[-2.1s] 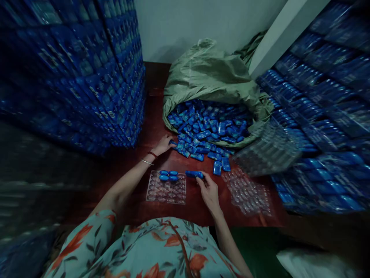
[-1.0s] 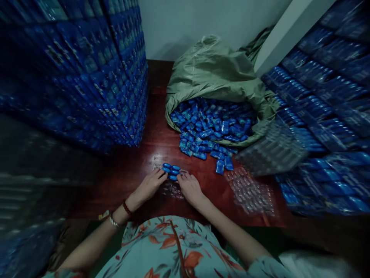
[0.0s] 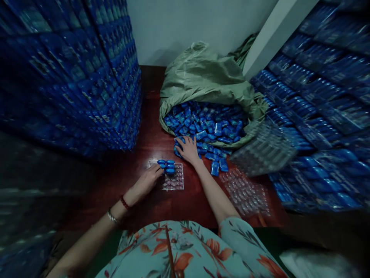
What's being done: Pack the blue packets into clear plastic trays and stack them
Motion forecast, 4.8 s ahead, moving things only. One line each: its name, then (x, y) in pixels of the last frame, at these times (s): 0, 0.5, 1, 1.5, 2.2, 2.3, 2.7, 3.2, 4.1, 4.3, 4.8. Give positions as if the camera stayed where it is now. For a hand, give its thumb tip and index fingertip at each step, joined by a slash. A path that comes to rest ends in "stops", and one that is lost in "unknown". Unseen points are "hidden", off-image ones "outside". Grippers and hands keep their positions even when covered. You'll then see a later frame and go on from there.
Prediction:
blue packet: hidden hidden (179, 161) (183, 175) (166, 181) (166, 182) (170, 181) stops
blue packet: hidden (174, 158) (174, 154) (137, 174) (157, 182) stops
blue packet: hidden hidden hidden hidden hidden hidden (198, 173) (190, 189) (168, 186) stops
blue packet: hidden hidden hidden hidden hidden hidden (187, 175) (170, 194) (158, 185) stops
left hand: (160, 174)/(166, 175) (163, 175)/(165, 173) (174, 160)/(178, 153) (135, 175)/(135, 172) (157, 186)/(163, 182) (157, 186)/(162, 179) (192, 185)/(195, 179) (167, 196)/(172, 189) (157, 190)/(164, 184) (157, 189)/(165, 182) (186, 154)/(187, 153)
right hand: (177, 146)/(177, 138) (192, 162)/(189, 154) (180, 163)/(178, 157) (188, 176)/(187, 171) (170, 185)/(163, 181) (174, 186)/(166, 180) (203, 175)/(198, 168) (193, 190)/(193, 187) (171, 190)/(165, 188) (169, 189)/(164, 185) (192, 155)/(194, 146)

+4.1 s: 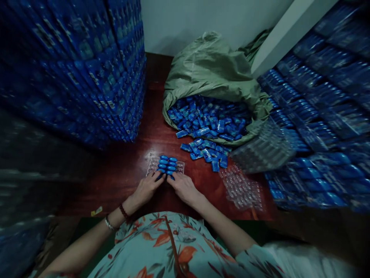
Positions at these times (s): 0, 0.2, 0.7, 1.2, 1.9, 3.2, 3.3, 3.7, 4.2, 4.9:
blue packet: hidden hidden (196, 148) (198, 164) (181, 182) (172, 182) stops
blue packet: hidden hidden hidden (172, 138) (132, 181) (162, 180) stops
blue packet: hidden hidden hidden hidden hidden hidden hidden hidden (199, 152) (187, 157)
blue packet: hidden hidden hidden hidden (196, 159) (196, 159) (196, 159) (197, 158) (180, 158) (153, 157)
left hand: (157, 181)/(165, 176) (158, 180)/(166, 174) (188, 148)/(189, 147) (175, 142)/(174, 139) (137, 179)/(136, 179) (160, 185)/(167, 181) (160, 183)/(166, 179) (191, 159)/(195, 155) unknown
right hand: (172, 182)/(166, 179) (170, 180)/(165, 176) (193, 149)/(196, 141) (203, 164)/(200, 162) (188, 185)/(182, 178) (173, 186)/(166, 180) (175, 185)/(168, 178) (213, 162)/(210, 154) (199, 158)/(201, 149) (191, 160)/(192, 153)

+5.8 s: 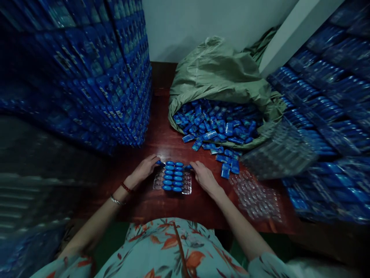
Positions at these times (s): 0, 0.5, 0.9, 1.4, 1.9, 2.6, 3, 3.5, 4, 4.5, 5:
blue packet: hidden hidden hidden hidden (186, 154) (199, 154) (192, 174) stops
blue packet: hidden hidden hidden hidden (167, 150) (168, 146) (147, 164) (155, 168) (160, 165) (161, 164) (163, 167)
left hand: (157, 164)/(161, 164) (161, 166)/(166, 167) (171, 155)/(176, 143) (181, 149)/(188, 145) (170, 153)/(171, 149) (169, 149)/(170, 144) (145, 164)/(143, 161) (155, 170)/(157, 167) (159, 168)/(163, 164) (159, 167)/(164, 163) (162, 170)/(168, 172)
right hand: (195, 169)/(188, 165) (187, 167)/(183, 168) (213, 152)/(215, 149) (196, 149)/(195, 144) (187, 152)/(188, 144) (200, 151)/(200, 149) (198, 181)/(193, 177) (193, 176)/(186, 174) (195, 175)/(190, 171) (195, 177)/(189, 175) (194, 177)/(187, 173)

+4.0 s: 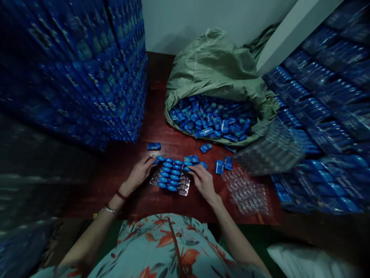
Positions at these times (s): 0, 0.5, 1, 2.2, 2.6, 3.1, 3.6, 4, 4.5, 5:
blue packet: (191, 159) (191, 159) (191, 159) (194, 179) (185, 174) (184, 170) (184, 170) (183, 172) (183, 169) (182, 166)
blue packet: (154, 146) (154, 146) (154, 146) (142, 166) (146, 174) (148, 171) (152, 169) (154, 169) (155, 168) (152, 165)
left hand: (154, 164)/(158, 160) (154, 163)/(160, 159) (158, 167)/(163, 168) (142, 166)/(142, 163) (144, 175)/(144, 171) (150, 175)/(151, 167) (151, 171)/(153, 168) (151, 170)/(156, 166) (151, 168)/(157, 166) (149, 168)/(149, 169)
right hand: (191, 172)/(186, 167) (190, 173)/(184, 171) (190, 173)/(183, 169) (197, 182)/(196, 178) (190, 179)/(187, 175) (190, 176)/(183, 168) (187, 174)/(180, 171) (184, 177)/(180, 169) (181, 173)/(179, 166) (153, 176)/(154, 167)

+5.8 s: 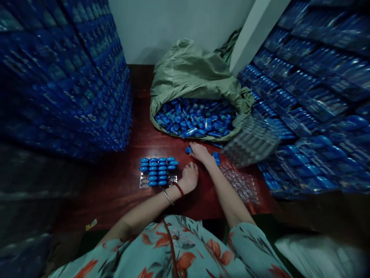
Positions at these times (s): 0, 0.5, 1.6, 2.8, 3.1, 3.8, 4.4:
blue packet: (180, 179) (171, 198) (141, 173) stops
blue packet: (190, 150) (186, 173) (169, 169) stops
blue packet: (207, 163) (207, 163) (208, 163) (187, 174) (195, 183) (195, 189) (171, 177)
blue packet: (216, 158) (216, 158) (215, 156) (188, 160) (189, 158) (187, 181) (139, 181)
left hand: (192, 171)/(195, 165) (171, 201)/(172, 197) (136, 176)/(142, 174) (139, 180)/(143, 174) (186, 169)/(193, 167) (179, 181)/(180, 181) (136, 184)/(140, 183)
right hand: (191, 153)/(189, 147) (189, 172)/(188, 168) (205, 157)/(213, 152) (185, 176)/(190, 174) (193, 185)/(197, 181) (193, 183)/(193, 179) (175, 180)/(166, 180)

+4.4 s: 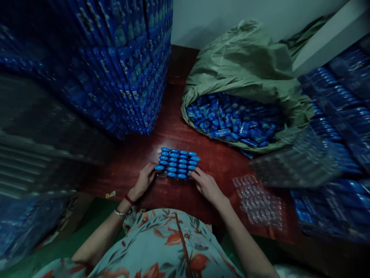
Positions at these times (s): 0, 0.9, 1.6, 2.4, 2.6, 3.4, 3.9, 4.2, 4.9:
blue packet: hidden hidden hidden hidden hidden hidden (185, 132) (150, 175) (160, 171)
left hand: (158, 169)/(161, 170) (155, 167)/(154, 165) (206, 138)/(212, 134) unknown
right hand: (197, 178)/(187, 175) (154, 153)/(159, 140) (219, 145)/(218, 141) (220, 145)/(219, 139) (216, 150)/(213, 148) (219, 144)/(215, 139) (205, 144)/(199, 145) (206, 148)/(205, 148) (199, 146)/(205, 145)

